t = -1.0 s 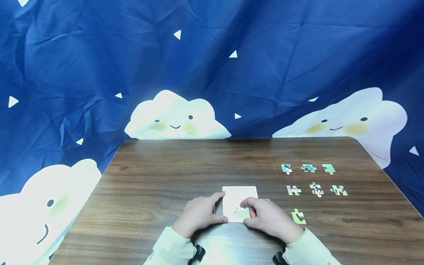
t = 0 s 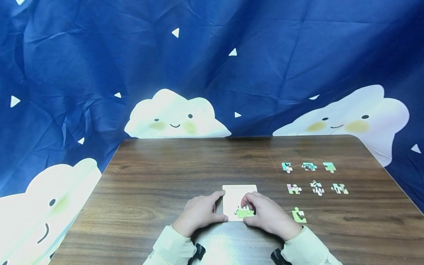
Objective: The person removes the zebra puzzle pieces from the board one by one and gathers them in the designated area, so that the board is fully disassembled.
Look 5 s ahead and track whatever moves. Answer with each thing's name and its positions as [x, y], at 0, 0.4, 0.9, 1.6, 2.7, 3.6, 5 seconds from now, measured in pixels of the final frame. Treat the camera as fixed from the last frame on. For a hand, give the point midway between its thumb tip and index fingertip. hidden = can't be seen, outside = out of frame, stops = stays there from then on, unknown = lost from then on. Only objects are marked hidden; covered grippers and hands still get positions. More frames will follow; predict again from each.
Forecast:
green puzzle edge piece with zebra legs: [243, 212] [245, 214] [246, 215] [255, 211] [288, 214] [315, 214] [329, 216]
right hand: [249, 214] [248, 215] [246, 215] [258, 210] [291, 213] [320, 212] [332, 215]

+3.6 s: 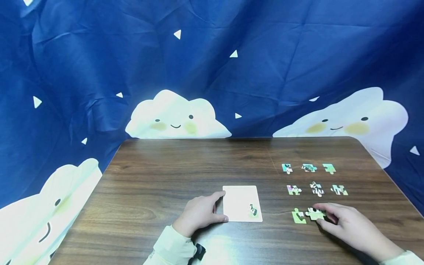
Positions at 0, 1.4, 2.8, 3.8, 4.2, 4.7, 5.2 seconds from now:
green puzzle edge piece with zebra legs: [315, 214] [328, 217] stops
right hand: [320, 213] [332, 216] [284, 215] [258, 213] [258, 215] [259, 215] [256, 211]

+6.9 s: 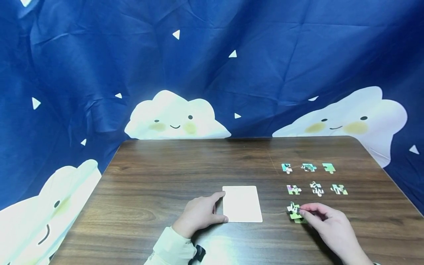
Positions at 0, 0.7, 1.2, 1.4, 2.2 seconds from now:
green puzzle corner piece with zebra stripes: [294, 211] [328, 209] [351, 212] stops
right hand: [305, 209] [340, 209] [360, 211] [362, 211] [359, 212]

